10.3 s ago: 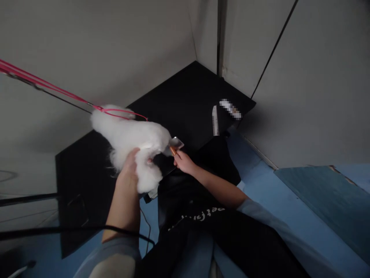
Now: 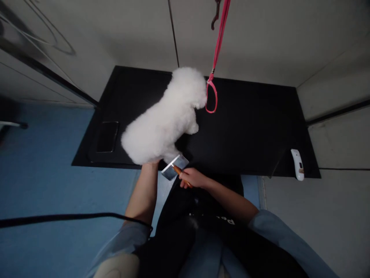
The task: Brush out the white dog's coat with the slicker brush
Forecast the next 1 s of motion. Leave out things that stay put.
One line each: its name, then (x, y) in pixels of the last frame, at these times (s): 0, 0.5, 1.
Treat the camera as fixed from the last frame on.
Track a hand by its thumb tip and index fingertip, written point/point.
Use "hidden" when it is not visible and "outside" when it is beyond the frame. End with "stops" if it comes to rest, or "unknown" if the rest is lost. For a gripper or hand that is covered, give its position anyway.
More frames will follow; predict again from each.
slicker brush with orange handle: (176, 168) (179, 160) (176, 174)
right hand: (179, 173)/(179, 176) (185, 159)/(183, 166) (180, 169)/(181, 176)

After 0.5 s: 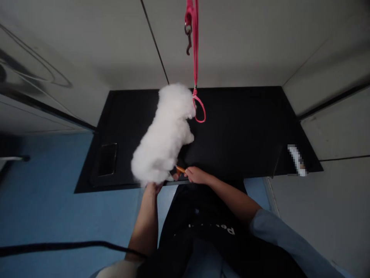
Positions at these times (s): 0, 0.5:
slicker brush with orange handle: (179, 171) (178, 185)
right hand: (185, 169)/(183, 176) (181, 180)/(183, 187)

